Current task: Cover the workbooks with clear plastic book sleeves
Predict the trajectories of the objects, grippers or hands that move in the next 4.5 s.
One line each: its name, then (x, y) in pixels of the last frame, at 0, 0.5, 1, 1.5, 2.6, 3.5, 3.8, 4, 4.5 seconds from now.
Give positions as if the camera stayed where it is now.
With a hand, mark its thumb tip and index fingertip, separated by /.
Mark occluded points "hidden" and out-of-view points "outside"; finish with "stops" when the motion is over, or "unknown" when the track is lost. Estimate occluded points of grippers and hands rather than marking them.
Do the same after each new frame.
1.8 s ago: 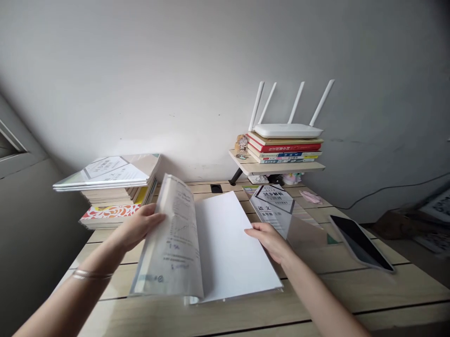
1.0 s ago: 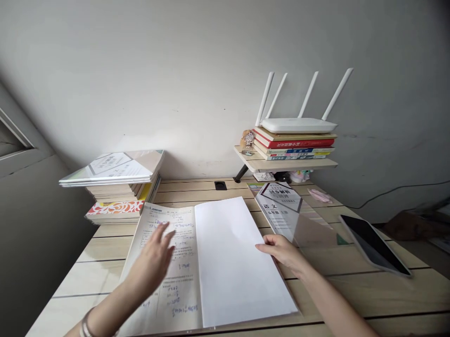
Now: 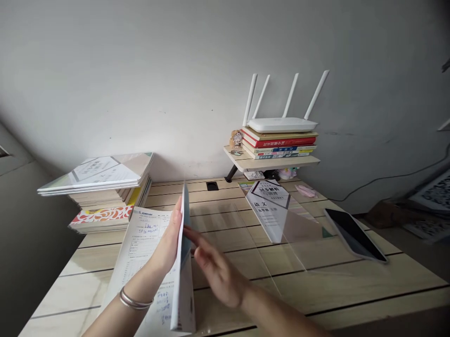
clear plastic book sleeve: (236, 257) (240, 254) (248, 265) (250, 266) (249, 264) (251, 265) (252, 266) (252, 266) (252, 262)
left hand: (176, 212)/(181, 196) (192, 240)/(193, 222) (205, 242)/(205, 232) (206, 246)/(208, 230) (213, 242)/(213, 228) (208, 235)/(210, 224) (210, 234)/(212, 224) (211, 234)/(213, 224) (213, 252)/(213, 233)
right hand: (197, 248)/(181, 230) (203, 267)/(193, 265) (217, 228)/(214, 217) (213, 231)/(214, 218) (221, 224)/(216, 222) (219, 227)/(217, 225) (219, 228)/(218, 225) (220, 229)/(218, 226) (218, 241)/(217, 237)

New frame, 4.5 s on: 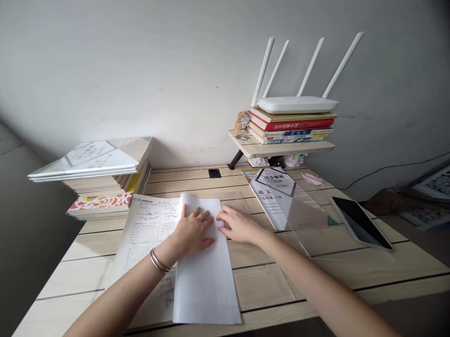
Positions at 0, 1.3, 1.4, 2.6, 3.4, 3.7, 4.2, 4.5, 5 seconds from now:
open workbook with handwritten pages: (177, 256) (176, 257) (176, 255) (181, 227) (180, 232) stops
clear plastic book sleeve: (255, 249) (254, 244) (254, 243) (244, 217) (245, 218) (244, 217) (243, 213) stops
left hand: (215, 239)/(215, 220) (217, 238)/(214, 216) (216, 237)/(214, 216) (225, 247)/(220, 230) (226, 265)/(230, 251) (224, 261)/(232, 252) (225, 261)/(236, 251) (226, 261)/(239, 251) (226, 257)/(239, 244)
right hand: (220, 229)/(219, 225) (247, 292)/(243, 281) (247, 288)/(245, 280) (242, 266)/(242, 255) (247, 257)/(247, 256) (246, 250)/(247, 255) (245, 248)/(248, 254) (244, 249)/(247, 255) (243, 248)/(244, 253)

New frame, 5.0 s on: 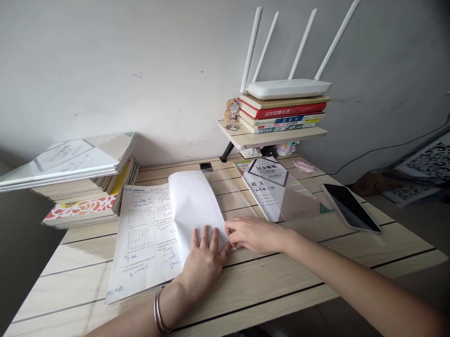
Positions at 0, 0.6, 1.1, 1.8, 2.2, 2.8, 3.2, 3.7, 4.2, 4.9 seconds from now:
open workbook with handwritten pages: (171, 234) (171, 234) (173, 234) (181, 228) (179, 228) (178, 229) (177, 227) (183, 227) (203, 226) (210, 233)
clear plastic book sleeve: (234, 208) (237, 206) (237, 207) (246, 208) (247, 209) (248, 207) (249, 207) (239, 203) (242, 190) (190, 182)
left hand: (219, 255)/(233, 241) (218, 253)/(227, 240) (225, 257)/(231, 245) (200, 196)/(195, 187) (201, 207)/(199, 198) (220, 256)/(215, 224) (200, 249)/(202, 222) (156, 202)/(160, 192) (165, 209)/(159, 204) (145, 223)/(141, 233)
right hand: (236, 245)/(237, 250) (246, 195)/(245, 194) (238, 200)/(240, 200) (232, 184)/(235, 185) (235, 189)/(234, 189) (273, 206)/(250, 205) (270, 231)/(253, 223) (230, 231)/(229, 227) (253, 216)/(254, 213) (215, 183)/(216, 179)

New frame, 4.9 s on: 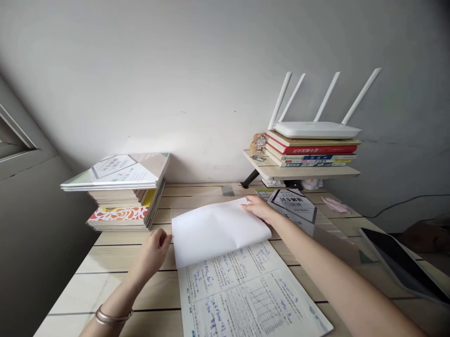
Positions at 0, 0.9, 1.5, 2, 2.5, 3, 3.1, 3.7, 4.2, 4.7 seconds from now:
left hand: (173, 236)/(169, 245) (182, 236)/(178, 213) (184, 246)/(186, 216) (182, 249)/(188, 223) (182, 246)/(188, 222) (193, 199)/(200, 192) (209, 191)/(212, 187) (225, 187)/(225, 183) (229, 187)/(230, 186) (232, 188)/(233, 187)
right hand: (240, 207)/(241, 204) (173, 268)/(175, 234) (177, 259)/(180, 234) (222, 226)/(223, 212) (249, 212)/(254, 218) (252, 213)/(254, 214) (254, 213)/(254, 212) (258, 205)/(259, 215) (251, 214)/(260, 222) (252, 209)/(255, 217)

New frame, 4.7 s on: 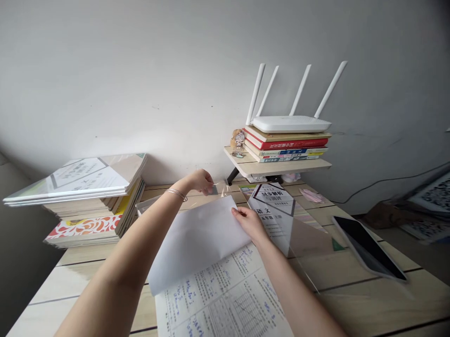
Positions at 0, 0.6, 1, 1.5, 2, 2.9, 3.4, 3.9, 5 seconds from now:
clear plastic book sleeve: (193, 198) (193, 196) (194, 195) (194, 195) (193, 192) (185, 195) (181, 201) (187, 200) (180, 199)
left hand: (212, 189)/(212, 188) (210, 187)/(209, 186) (214, 193)/(213, 190) (209, 192)/(210, 191) (204, 192)/(200, 191) (150, 247)/(151, 224) (157, 247)/(159, 220) (157, 245)/(158, 221) (158, 249)/(160, 223)
right hand: (232, 209)/(236, 217) (233, 211)/(236, 216) (233, 207)/(234, 214) (233, 208)/(233, 214) (234, 207)/(233, 214) (237, 208)/(237, 212) (174, 255)/(157, 253) (155, 256)/(154, 246) (157, 257)/(153, 249)

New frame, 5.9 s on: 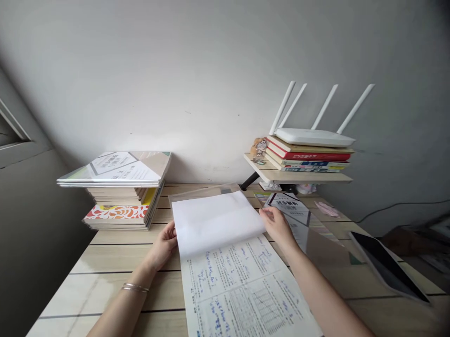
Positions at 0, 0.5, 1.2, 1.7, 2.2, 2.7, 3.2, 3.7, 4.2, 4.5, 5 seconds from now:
clear plastic book sleeve: (207, 192) (202, 197) (211, 199) (215, 198) (217, 200) (220, 199) (223, 200) (223, 201) (224, 202) (223, 202) (213, 197)
left hand: (188, 240)/(189, 220) (182, 252)/(189, 230) (226, 181)/(225, 185) (233, 183)/(232, 184) (239, 182)/(238, 183) (245, 183)/(243, 186) (248, 184)/(244, 185) (248, 185)/(245, 188) (250, 186)/(248, 189) (247, 184)/(245, 187) (235, 177)/(230, 173)
right hand: (260, 209)/(262, 212) (252, 211)/(254, 217) (256, 215)/(256, 221) (256, 212)/(257, 219) (257, 214)/(260, 221) (259, 212)/(259, 219) (259, 211)/(259, 219) (260, 212)/(262, 220) (258, 212)/(256, 218) (259, 212)/(260, 221) (259, 212)/(257, 217)

